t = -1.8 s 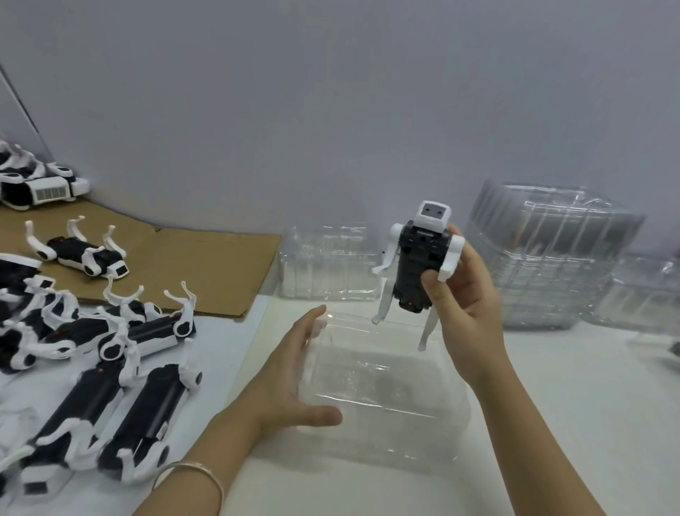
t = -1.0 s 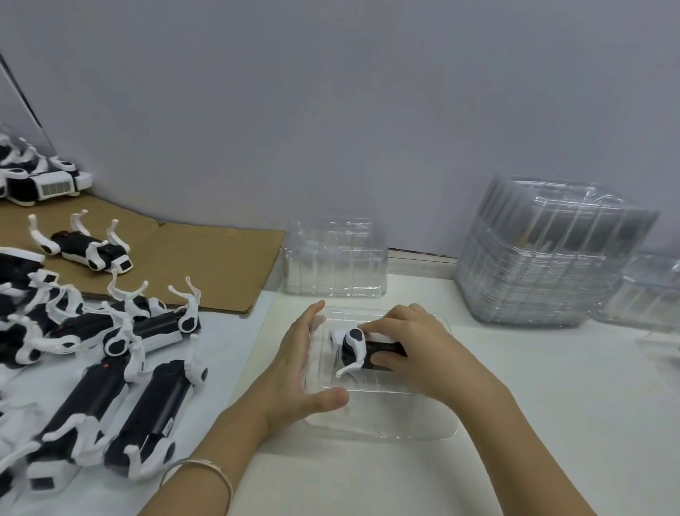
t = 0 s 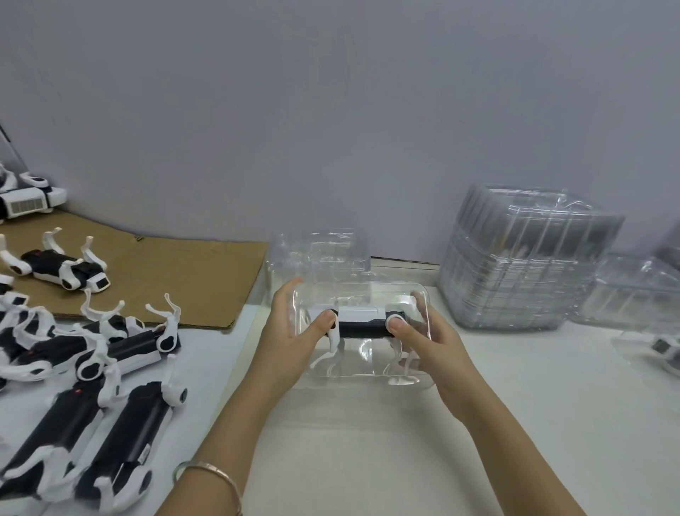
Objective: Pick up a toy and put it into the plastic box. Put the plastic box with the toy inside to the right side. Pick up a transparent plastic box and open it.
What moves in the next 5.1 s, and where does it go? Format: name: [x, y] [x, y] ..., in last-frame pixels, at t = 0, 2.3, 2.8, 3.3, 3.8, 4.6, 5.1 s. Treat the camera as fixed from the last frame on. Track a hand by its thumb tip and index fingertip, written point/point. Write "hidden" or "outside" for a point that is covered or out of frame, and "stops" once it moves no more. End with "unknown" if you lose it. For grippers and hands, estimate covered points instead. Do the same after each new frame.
black and white toy robot dog: [361, 326] [646, 347] stops
clear plastic box: [361, 340] [634, 368] stops
small stack of clear plastic boxes: [319, 261] [319, 261] [319, 261] [342, 273] [358, 285] [365, 294] [369, 295]

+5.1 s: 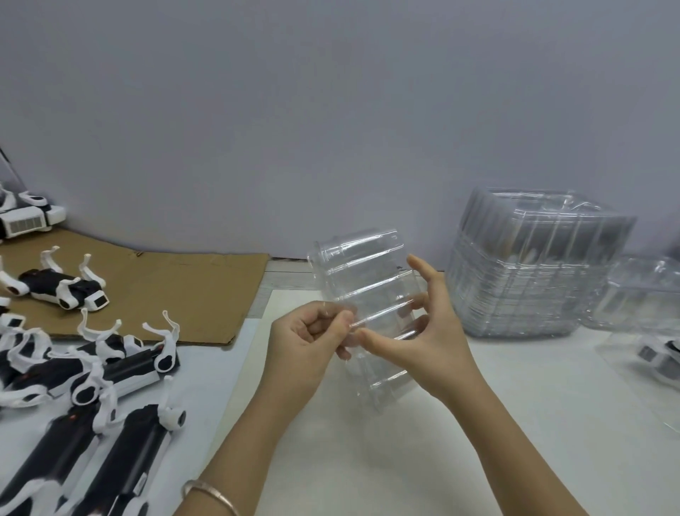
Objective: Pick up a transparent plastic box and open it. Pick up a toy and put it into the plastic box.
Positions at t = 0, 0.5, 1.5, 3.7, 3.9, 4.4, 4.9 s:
black and white toy robot dog: [57, 287] [57, 287] [57, 287] hidden [274, 221] [416, 291] [423, 291]
clear plastic box: hidden [357, 310] [364, 346] [351, 395] [351, 395] [351, 395] [371, 404]
small stack of clear plastic boxes: [372, 309] [420, 281] [479, 189] [348, 290] stops
left hand: [348, 314]/[354, 313] [332, 310]/[343, 312] [267, 341]/[290, 365] unknown
right hand: [354, 344]/[403, 254] [405, 303]/[459, 231] [459, 261]/[554, 155] unknown

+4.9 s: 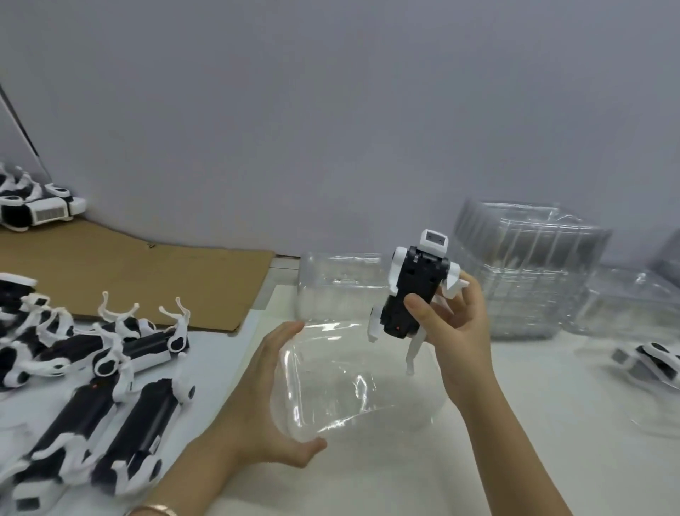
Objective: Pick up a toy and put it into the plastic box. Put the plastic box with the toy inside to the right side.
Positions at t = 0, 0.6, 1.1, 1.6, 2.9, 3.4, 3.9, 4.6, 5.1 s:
black and white toy robot dog: [415, 289] [355, 341] [348, 385] [359, 387] [372, 378] [454, 375] hidden hidden [675, 346]
clear plastic box: [361, 383] [360, 426] [347, 411] [362, 411] [374, 402] [449, 394] hidden hidden outside
left hand: [323, 445]/[307, 324] [329, 437]/[308, 326] [320, 434]/[304, 326] [332, 344]/[297, 323] [332, 339]/[316, 310] [294, 345]/[315, 343] unknown
right hand: [398, 301]/[430, 272] [355, 348]/[349, 293] [349, 380]/[320, 357] [402, 365]/[415, 326] [398, 356]/[417, 321] [353, 410]/[347, 360] unknown

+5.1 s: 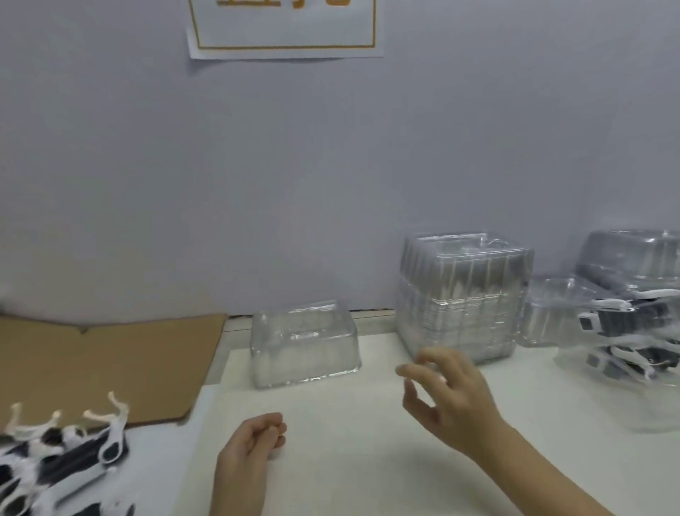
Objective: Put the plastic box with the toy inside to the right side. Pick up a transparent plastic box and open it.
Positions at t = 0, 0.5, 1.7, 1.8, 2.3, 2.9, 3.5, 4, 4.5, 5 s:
clear plastic box: hidden hidden hidden hidden hidden [299, 373] [304, 344] [294, 406] [295, 475] [295, 475]
small stack of clear plastic boxes: [304, 345] [298, 349] [325, 354] [329, 352] [321, 362] [392, 318] [377, 305] [303, 342] [300, 317] [307, 342]
left hand: [270, 433]/[282, 422] [270, 403]/[253, 398] [295, 363]/[305, 356] [295, 363]/[304, 356] [303, 374]/[305, 366] [283, 368]/[294, 357] [273, 359]/[274, 376] [233, 416]/[239, 443] [204, 451]/[207, 459] [229, 472]/[234, 419]
right hand: [409, 374]/[402, 360] [293, 395]/[307, 340] [328, 367]/[357, 317] [338, 359]/[365, 312] [311, 401]/[360, 309] [377, 339]/[437, 276] [369, 359]/[414, 286] [319, 387]/[328, 332] [319, 322]/[280, 300] [314, 346]/[292, 323]

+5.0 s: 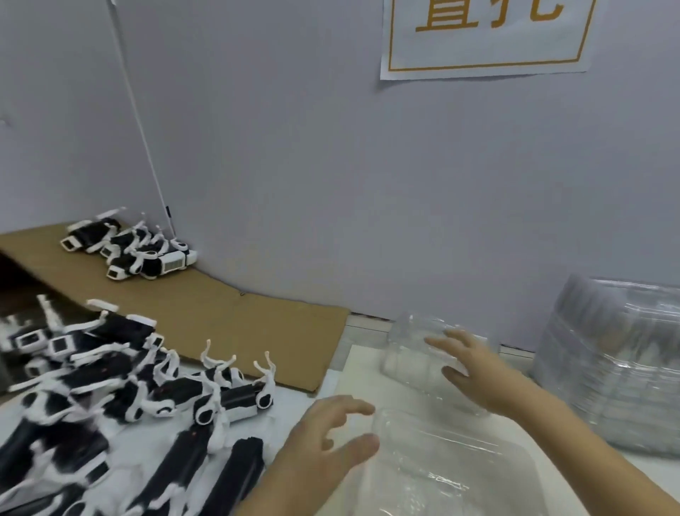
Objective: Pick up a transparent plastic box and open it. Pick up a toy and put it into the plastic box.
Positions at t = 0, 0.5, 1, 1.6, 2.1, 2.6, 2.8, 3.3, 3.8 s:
black and white toy robot dog: [236, 400] [238, 405] [401, 298] [512, 364] [587, 372] [449, 461] [443, 475] [456, 482] [452, 479]
clear plastic box: [446, 470] [446, 470] [446, 470] [446, 470] [463, 478] [458, 512] [452, 509] stops
left hand: [382, 460]/[383, 413] [273, 391]/[258, 386] [411, 319]/[394, 307] [412, 510]/[404, 380] outside/[400, 402] outside/[387, 396] outside/[391, 400] [419, 438]/[384, 388] [424, 457]/[390, 399]
right hand: [443, 366]/[423, 336] [496, 486]/[470, 448] [478, 342]/[443, 333] [513, 360]/[491, 343] [601, 377]/[589, 343] [439, 461]/[421, 429] [431, 469]/[415, 440] [512, 478]/[492, 408] [504, 472]/[489, 421]

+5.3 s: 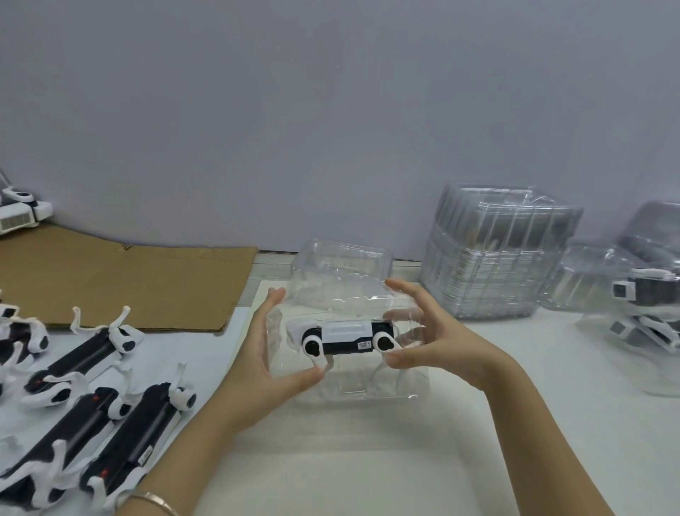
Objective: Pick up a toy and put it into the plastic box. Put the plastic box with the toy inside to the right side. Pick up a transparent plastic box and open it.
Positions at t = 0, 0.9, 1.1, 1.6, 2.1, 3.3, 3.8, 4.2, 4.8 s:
black and white toy robot dog: [345, 336] hidden hidden outside hidden hidden hidden hidden hidden
clear plastic box: [345, 343] hidden hidden outside hidden hidden hidden hidden hidden
small stack of clear plastic boxes: [342, 268] [342, 268] [342, 268] [342, 268] [342, 268] [346, 289] [373, 301] [426, 275] [392, 291]
clear plastic box: hidden hidden hidden hidden hidden hidden hidden [361, 290] [342, 297]

